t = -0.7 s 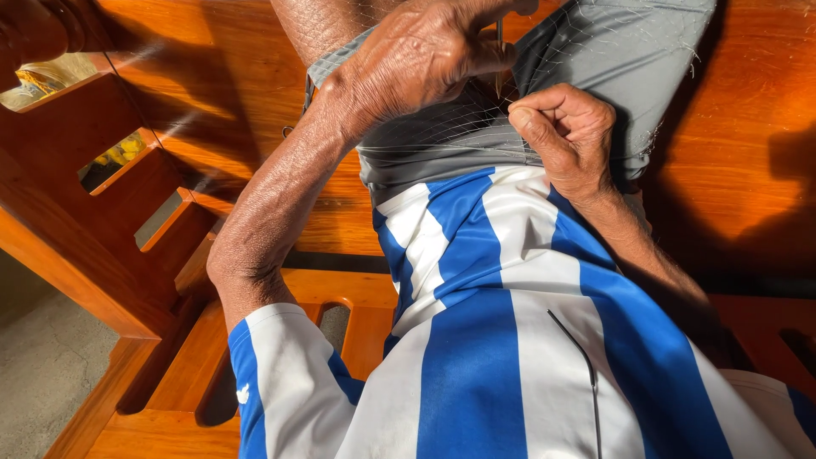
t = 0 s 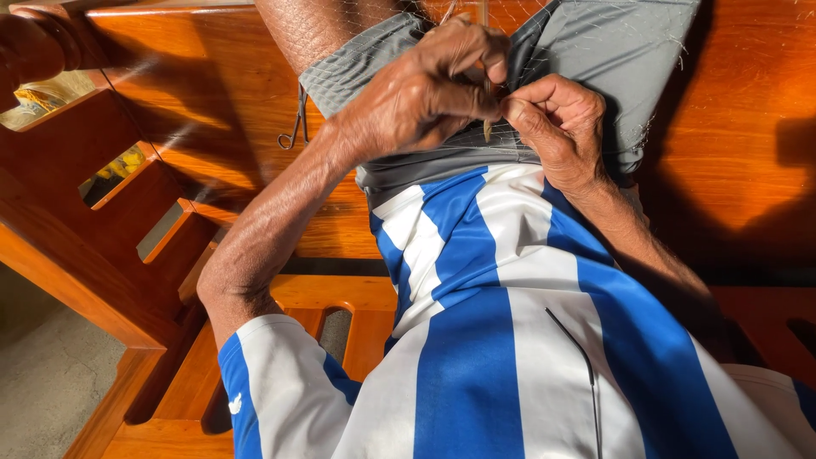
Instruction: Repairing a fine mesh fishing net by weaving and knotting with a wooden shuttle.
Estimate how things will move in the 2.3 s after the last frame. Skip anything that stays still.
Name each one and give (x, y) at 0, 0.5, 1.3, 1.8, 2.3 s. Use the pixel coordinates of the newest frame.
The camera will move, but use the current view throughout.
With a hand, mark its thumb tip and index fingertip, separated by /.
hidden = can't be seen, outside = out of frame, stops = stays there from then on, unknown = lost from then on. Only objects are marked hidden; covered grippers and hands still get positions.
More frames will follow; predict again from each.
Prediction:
wooden netting shuttle: (486, 84) (383, 107) (535, 206) (526, 180) (494, 122)
fine mesh fishing net: (516, 57) (466, 82) (459, 87) (473, 88) (475, 82)
left hand: (494, 96)/(513, 112) (387, 126)/(392, 119) (521, 204)/(545, 185) (520, 198)/(524, 153) (479, 142)/(484, 121)
right hand: (513, 108)/(508, 110) (502, 113)/(499, 115) (487, 113)/(493, 137) (508, 121)/(505, 125) (516, 113)/(512, 123)

